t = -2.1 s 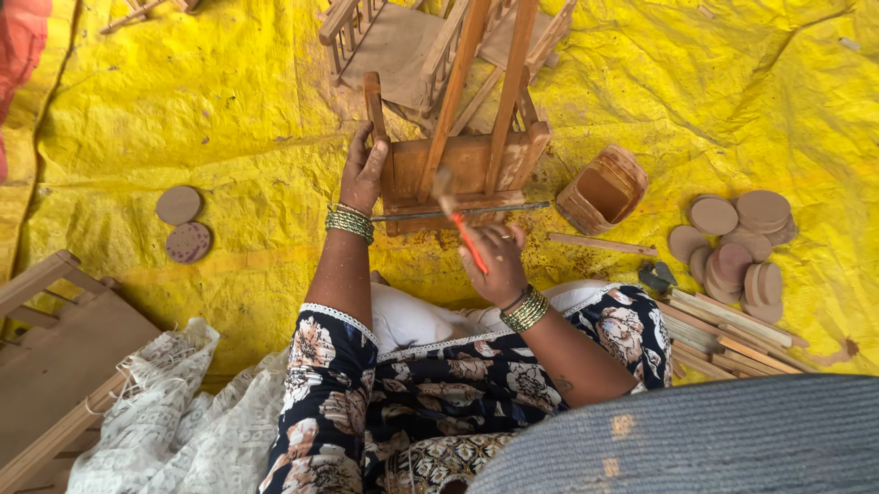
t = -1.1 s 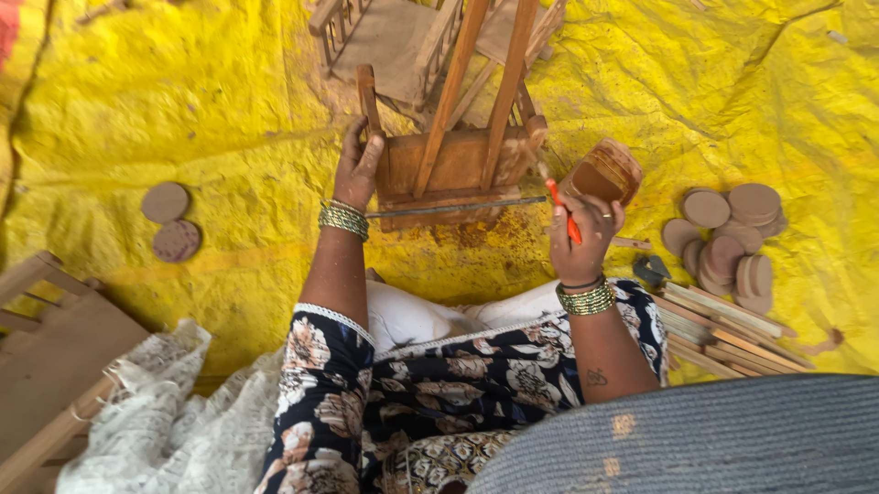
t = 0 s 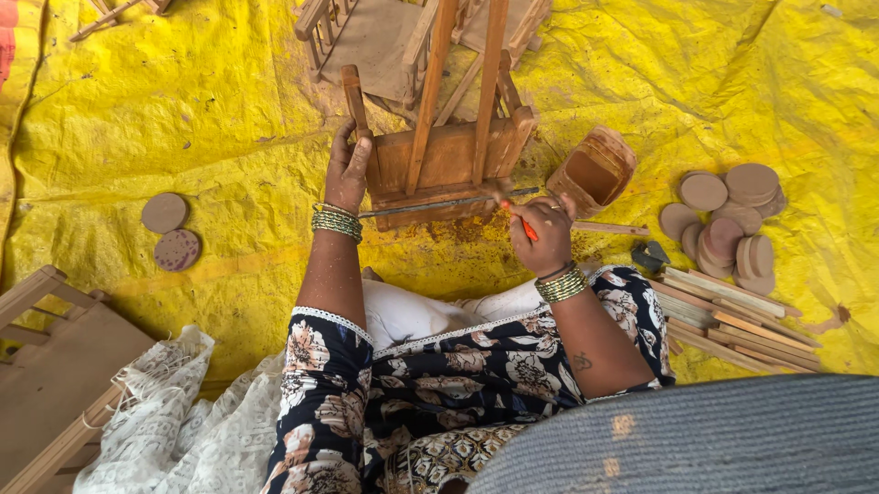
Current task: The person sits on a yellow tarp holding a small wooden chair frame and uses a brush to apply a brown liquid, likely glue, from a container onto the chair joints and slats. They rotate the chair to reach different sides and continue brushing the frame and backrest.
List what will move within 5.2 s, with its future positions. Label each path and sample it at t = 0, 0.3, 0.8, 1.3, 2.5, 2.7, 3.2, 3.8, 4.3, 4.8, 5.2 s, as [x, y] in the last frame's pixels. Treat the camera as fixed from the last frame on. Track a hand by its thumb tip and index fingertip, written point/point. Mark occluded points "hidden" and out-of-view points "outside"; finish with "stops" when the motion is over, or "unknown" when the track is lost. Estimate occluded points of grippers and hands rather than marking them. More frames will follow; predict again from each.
stained wooden chair frame with metal rod: [445, 154] [448, 159] [441, 143] [447, 150] [436, 121] [439, 126] [434, 124] [438, 120] [440, 124] stops
orange-handled paintbrush: [514, 213] [541, 199] [517, 204] [542, 193] [531, 158] [526, 188] [528, 145] [530, 163] [513, 183] [561, 172] [560, 177]
left hand: [368, 134]/[355, 114] [374, 140]/[360, 119] [358, 128]/[346, 109] [369, 134]/[356, 113] [345, 100]/[334, 79] [351, 105]/[338, 84] [344, 101]/[333, 81] [346, 99]/[334, 78] [348, 101]/[335, 80] stops
right hand: [517, 217]/[512, 212] [539, 213]/[541, 195] [518, 213]/[516, 202] [538, 199]/[538, 185] [528, 179]/[532, 155] [526, 196]/[523, 185] [522, 177]/[529, 151] [527, 181]/[529, 158] [515, 191]/[509, 183] [553, 164]/[553, 172] [554, 170]/[554, 179]

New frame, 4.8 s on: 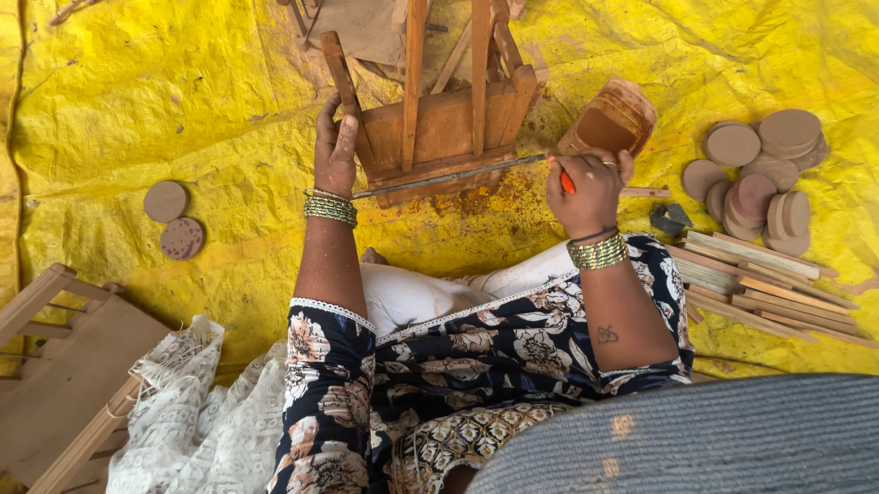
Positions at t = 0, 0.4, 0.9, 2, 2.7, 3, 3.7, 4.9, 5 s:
stained wooden chair frame with metal rod: [442, 126] [444, 128] [444, 135] [442, 136] [440, 136] [443, 140] [434, 136] [427, 123] [422, 117]
orange-handled paintbrush: [560, 170] [560, 172] [572, 178] [477, 205] [448, 227] [506, 209] [405, 235] [400, 216] [414, 215]
right hand: [552, 163]/[553, 170] [554, 166]/[555, 174] [566, 169]/[564, 169] [478, 213]/[480, 207] [458, 242]/[456, 234] [501, 204]/[501, 201] [401, 247]/[398, 226] [398, 224]/[396, 216] [406, 217]/[406, 215]

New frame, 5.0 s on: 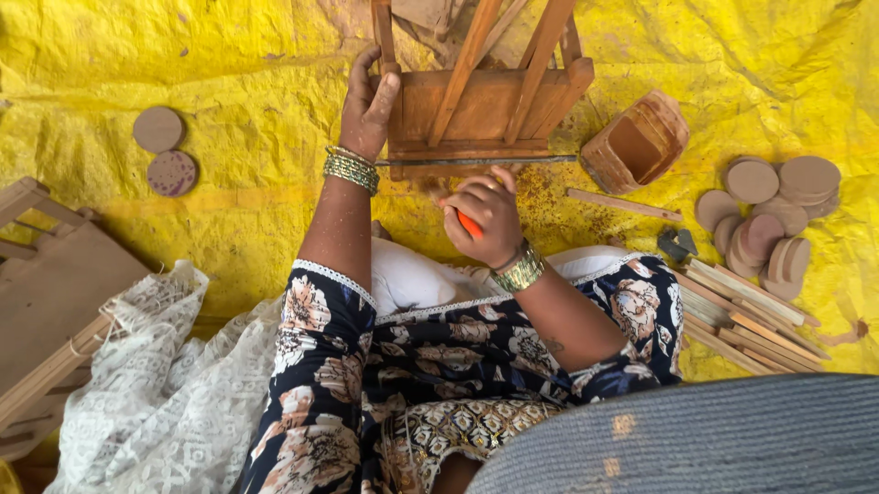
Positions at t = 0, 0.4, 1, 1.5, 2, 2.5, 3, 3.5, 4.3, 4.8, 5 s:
stained wooden chair frame with metal rod: [477, 106] [475, 107] [476, 105] [479, 94] [479, 85] [473, 79] [465, 88] [463, 91] [471, 105] [473, 98] [471, 96]
orange-handled paintbrush: [455, 209] [427, 203] [435, 197] [448, 175] [439, 170] [447, 175] [424, 175] [464, 162] [450, 176] [518, 160] [524, 132]
left hand: [396, 80]/[378, 51] [393, 78]/[375, 48] [394, 77]/[376, 50] [399, 65]/[381, 37] [398, 55]/[379, 29] [388, 45]/[369, 19] [382, 56]/[364, 30] [381, 60]/[363, 32] [390, 76]/[372, 50] [389, 69]/[370, 43] [386, 66]/[368, 39]
right hand: [447, 209]/[447, 207] [439, 229]/[426, 219] [442, 206]/[433, 203] [447, 175]/[441, 177] [444, 176]/[445, 181] [447, 182]/[441, 182] [430, 201]/[425, 195] [461, 174]/[458, 178] [446, 202]/[444, 197] [515, 163]/[512, 164] [518, 178]/[514, 177]

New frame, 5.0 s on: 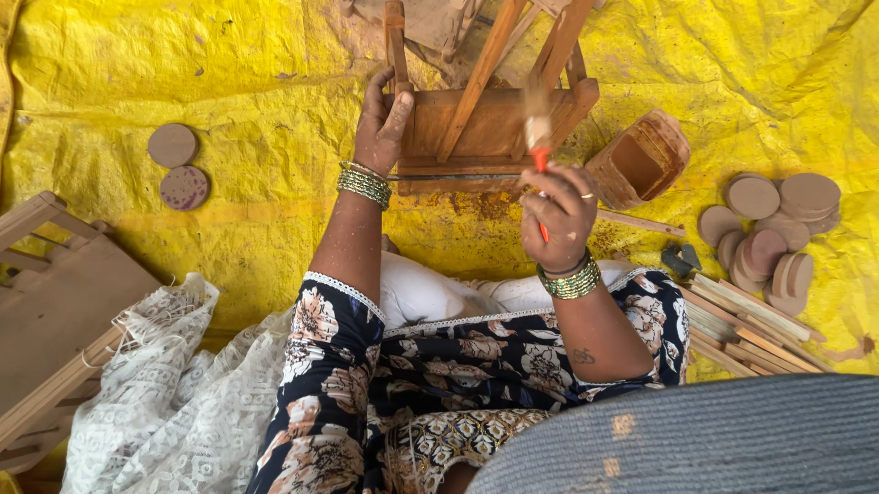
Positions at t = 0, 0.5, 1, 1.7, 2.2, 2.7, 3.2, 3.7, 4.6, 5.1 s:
orange-handled paintbrush: [540, 161] [506, 178] [530, 178] [531, 179] [507, 210] [542, 190] [509, 198] [502, 192] [503, 194] [518, 209]
right hand: [533, 203]/[530, 202] [491, 222]/[489, 220] [513, 216]/[508, 223] [514, 222]/[505, 231] [488, 222]/[492, 216] [511, 231]/[500, 230] [485, 236]/[476, 241] [488, 235]/[479, 235] [495, 238]/[489, 243] [502, 217]/[498, 222]

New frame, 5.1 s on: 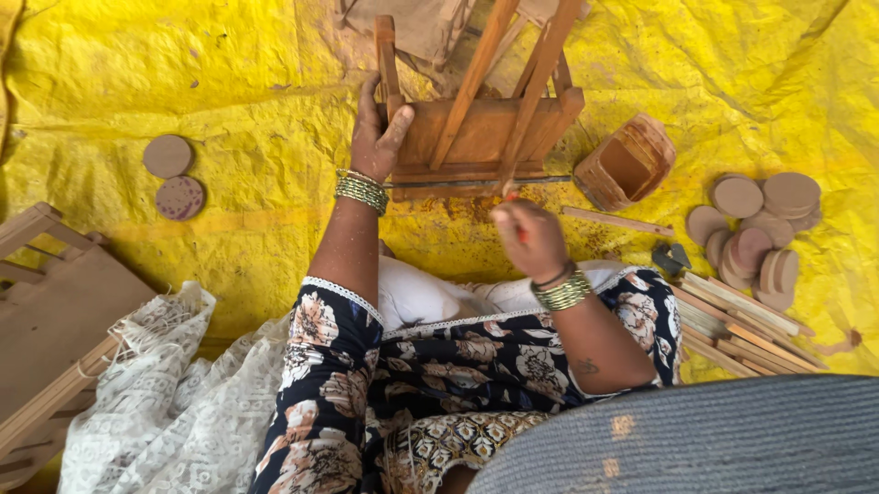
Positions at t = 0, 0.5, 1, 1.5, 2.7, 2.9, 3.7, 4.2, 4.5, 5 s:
stained wooden chair frame with metal rod: [474, 132] [484, 134] [486, 138] [482, 136] [485, 138] [487, 142] [490, 151] [508, 132] [519, 126] [516, 121]
orange-handled paintbrush: [514, 204] [527, 199] [550, 177] [540, 182] [535, 202] [525, 206] [527, 203] [545, 184] [556, 177] [552, 169]
left hand: [409, 106]/[376, 71] [412, 108]/[386, 79] [416, 113]/[393, 83] [410, 110]/[387, 81] [417, 116]/[390, 85] [418, 124]/[392, 92] [419, 133]/[396, 96] [438, 110]/[412, 80] [452, 102]/[425, 72] [451, 97]/[422, 65]
right hand: [498, 212]/[495, 217] [530, 204]/[522, 198] [536, 211]/[531, 204] [535, 216]/[526, 209] [526, 215]/[521, 214] [521, 226]/[513, 227] [518, 240]/[510, 241] [525, 225]/[517, 223] [534, 222]/[521, 217] [526, 210]/[518, 205]

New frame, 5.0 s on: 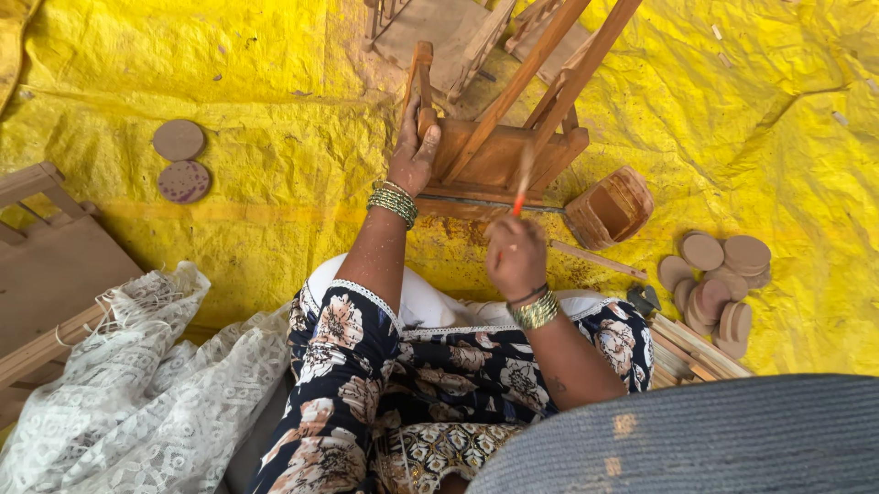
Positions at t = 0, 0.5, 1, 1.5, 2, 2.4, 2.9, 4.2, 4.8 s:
stained wooden chair frame with metal rod: [492, 156] [486, 161] [485, 157] [485, 160] [483, 162] [484, 163] [481, 166] [485, 153] [472, 145]
orange-handled paintbrush: [519, 202] [495, 225] [452, 230] [473, 217] [508, 224] [544, 228] [569, 230] [559, 239] [483, 252]
left hand: [436, 127]/[414, 97] [432, 130]/[409, 99] [426, 128]/[404, 99] [423, 129]/[401, 100] [422, 130]/[400, 99] [423, 133]/[400, 103] [419, 138]/[397, 106] [430, 131]/[399, 99] [412, 115]/[381, 86]
right hand: [493, 236]/[487, 230] [480, 246]/[474, 245] [455, 249]/[456, 216] [468, 241]/[474, 208] [505, 231]/[506, 223] [543, 230]/[545, 222] [574, 226]/[568, 225] [552, 242]/[562, 232] [472, 261]/[480, 237]

